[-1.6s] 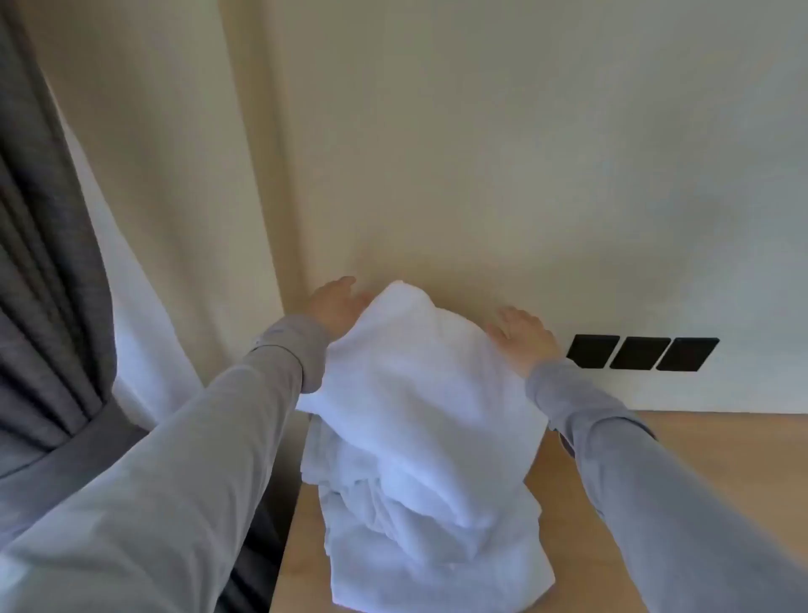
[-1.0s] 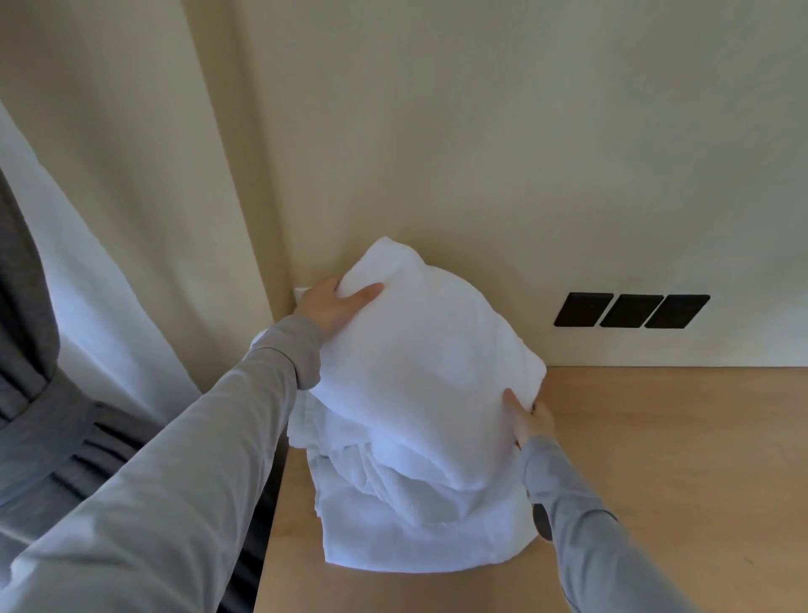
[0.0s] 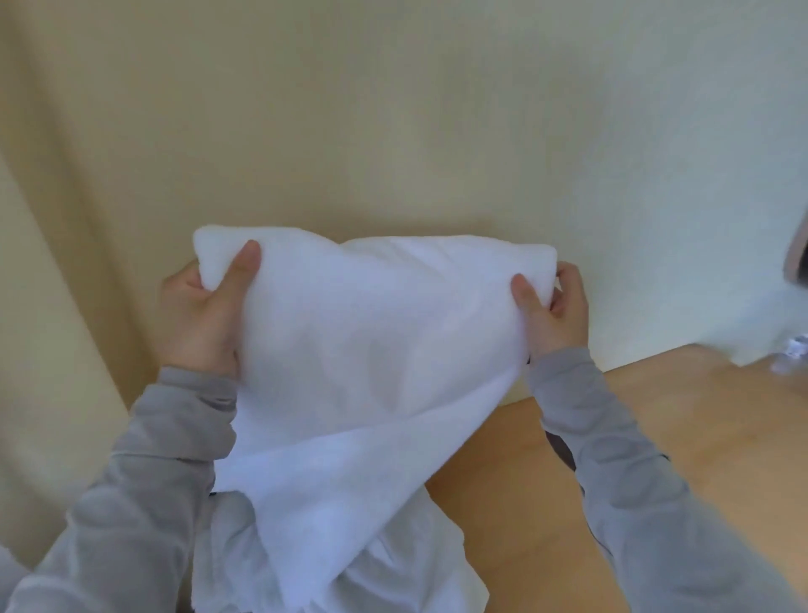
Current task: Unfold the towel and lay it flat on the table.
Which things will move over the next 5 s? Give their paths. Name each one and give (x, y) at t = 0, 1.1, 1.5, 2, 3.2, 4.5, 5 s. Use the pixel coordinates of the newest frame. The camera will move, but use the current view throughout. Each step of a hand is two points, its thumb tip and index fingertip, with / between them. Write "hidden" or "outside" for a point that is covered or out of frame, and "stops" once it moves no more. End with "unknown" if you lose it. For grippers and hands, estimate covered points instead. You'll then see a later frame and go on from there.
white towel: (366, 373) outside (675, 432) (658, 445) (685, 452) (625, 460) (633, 428)
left hand: (251, 240)/(240, 267) (724, 224)/(687, 241) (638, 331)/(596, 324) (581, 467)/(537, 470) (600, 489)/(548, 488) (544, 465)/(529, 475) (530, 439)/(522, 443)
right hand: (517, 276)/(534, 270) outside (773, 400)/(789, 409) (761, 418)/(807, 440) (719, 453)/(709, 429) (522, 440)/(527, 437) (561, 414)/(578, 402)

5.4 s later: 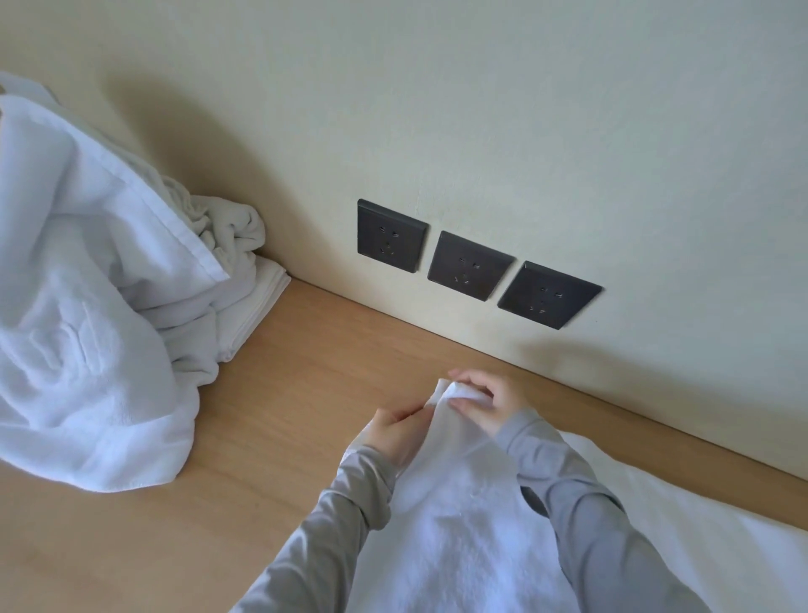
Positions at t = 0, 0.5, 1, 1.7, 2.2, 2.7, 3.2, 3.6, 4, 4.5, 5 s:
white towel: (543, 537) (535, 551) (558, 567) outside outside outside outside outside outside hidden hidden
left hand: (448, 402)/(440, 421) (414, 406)/(430, 407) (388, 432)/(382, 431) (473, 444)/(479, 462) (479, 456)/(499, 463) (381, 611)/(384, 590) outside (325, 601)/outside (393, 506)/(327, 444) unknown
right hand: (452, 398)/(448, 380) (456, 422)/(458, 400) (466, 456)/(475, 440) (482, 490)/(494, 471) (477, 486)/(478, 440) (505, 460)/(539, 492) (527, 389)/(561, 423) (607, 366)/(632, 402) outside unknown

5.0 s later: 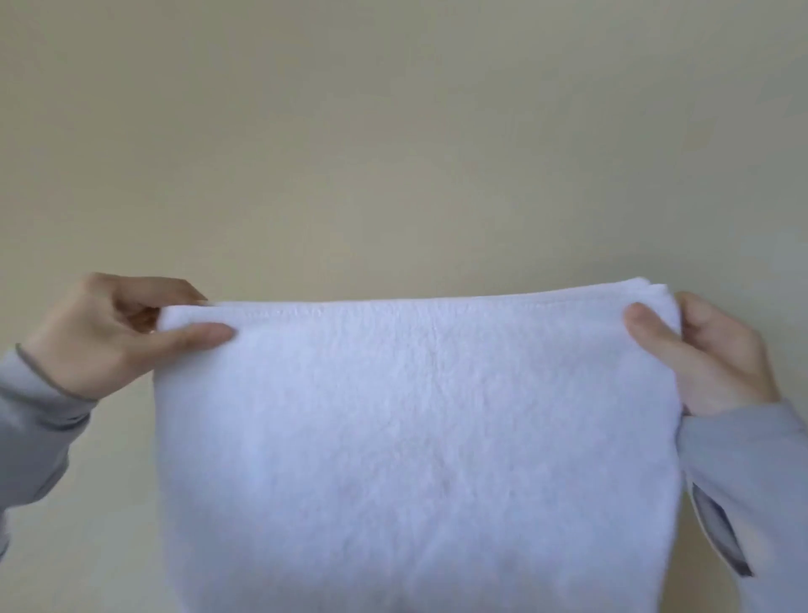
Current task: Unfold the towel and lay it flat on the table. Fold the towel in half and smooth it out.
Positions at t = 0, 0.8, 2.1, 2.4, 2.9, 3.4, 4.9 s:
white towel: (417, 474) (441, 514) outside outside outside outside outside
left hand: (234, 337)/(221, 327) (274, 342)/(266, 337) outside outside outside outside outside
right hand: (604, 310)/(622, 345) (610, 329)/(636, 352) (570, 464)/(577, 464) outside outside outside outside

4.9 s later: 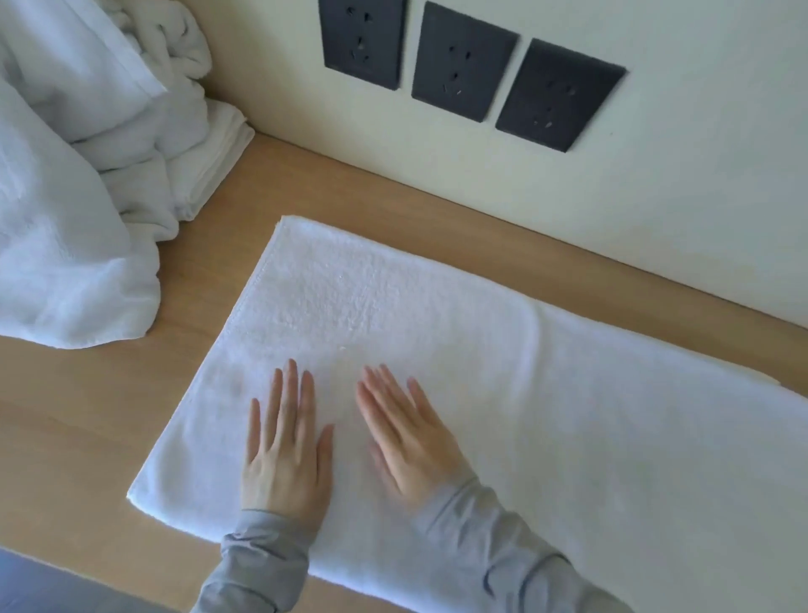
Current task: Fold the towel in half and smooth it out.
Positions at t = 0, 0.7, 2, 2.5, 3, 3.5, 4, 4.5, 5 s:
white towel: (492, 436) (492, 436) (460, 431) (555, 475) (556, 474) (553, 471) (541, 468) stops
left hand: (322, 421)/(300, 375) (442, 447)/(406, 396) (651, 555)/(624, 483) (654, 550)/(623, 484) (687, 562)/(634, 486) (681, 557)/(627, 486) (641, 557)/(613, 490) (651, 549)/(620, 484) (656, 547)/(617, 485)
right hand: (374, 431)/(365, 382) (542, 405)/(551, 361) outside/(807, 544) outside/(776, 504) outside outside (667, 569)/(646, 504) (795, 483)/(781, 439) (776, 384)/(782, 352)

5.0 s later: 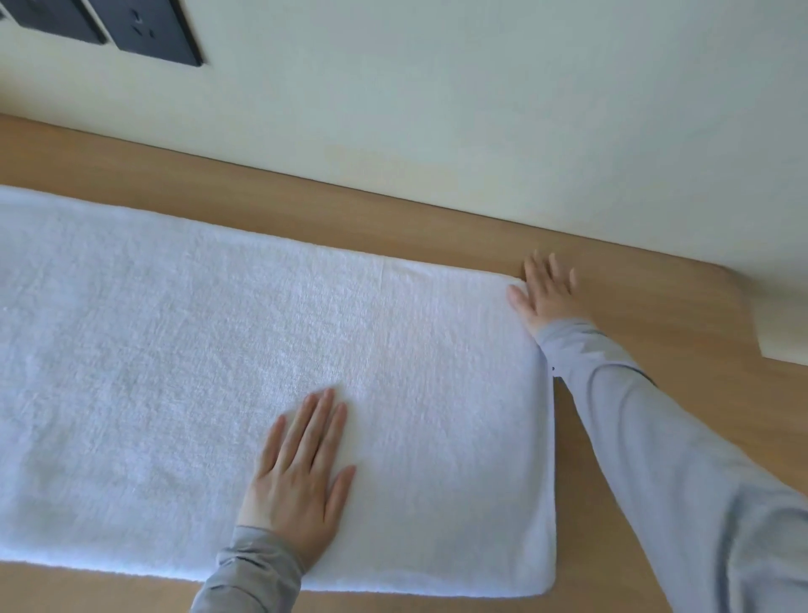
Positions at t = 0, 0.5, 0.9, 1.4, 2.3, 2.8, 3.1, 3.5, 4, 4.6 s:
white towel: (240, 398) (240, 393) (230, 394) (230, 394) (257, 396) (280, 411) (293, 413) (246, 409) (83, 415) outside
left hand: (348, 456)/(336, 406) (349, 458)/(335, 403) (348, 458)/(334, 404) (348, 461)/(336, 403) (404, 564)/(330, 608) (503, 540)/(454, 583) (513, 555)/(477, 548) outside/(353, 586) outside outside
right hand: (513, 285)/(529, 256) (509, 283)/(519, 279) (423, 395)/(427, 354) (454, 521)/(464, 468) (506, 292)/(505, 264) (503, 295)/(505, 267) (513, 275)/(498, 250) (465, 174)/(451, 172) (176, 57)/(192, 64) outside

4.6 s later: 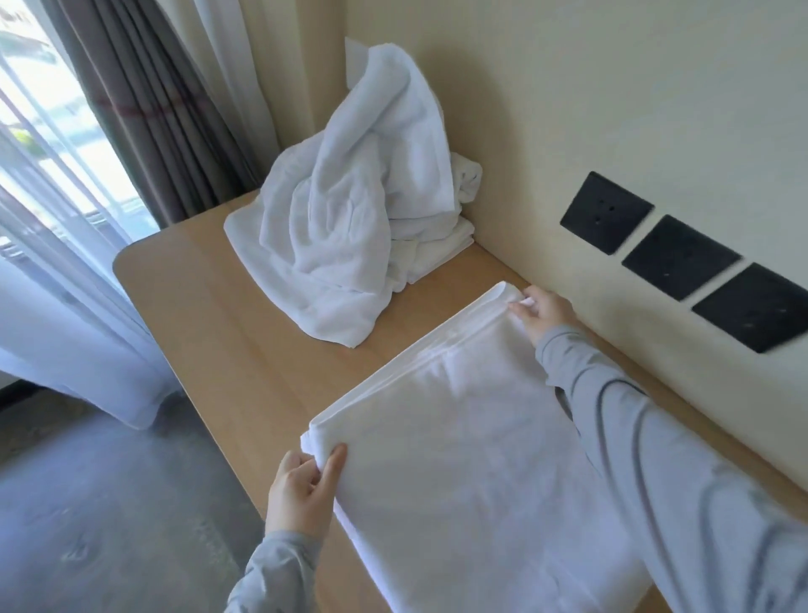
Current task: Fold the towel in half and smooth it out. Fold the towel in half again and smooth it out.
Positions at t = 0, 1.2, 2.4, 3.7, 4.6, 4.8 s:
white towel: (473, 474) (479, 465) (476, 465) (476, 465) (478, 492) (476, 492)
left hand: (337, 446)/(328, 499) (336, 411)/(333, 423) (381, 428)/(374, 401) (525, 546)/(473, 490) (367, 503)/(365, 543) (364, 496)/(362, 523)
right hand: (510, 300)/(519, 305) (495, 325)/(485, 314) (453, 353)/(434, 329) (545, 512)/(530, 459) (552, 372)/(570, 366) (542, 372)/(569, 368)

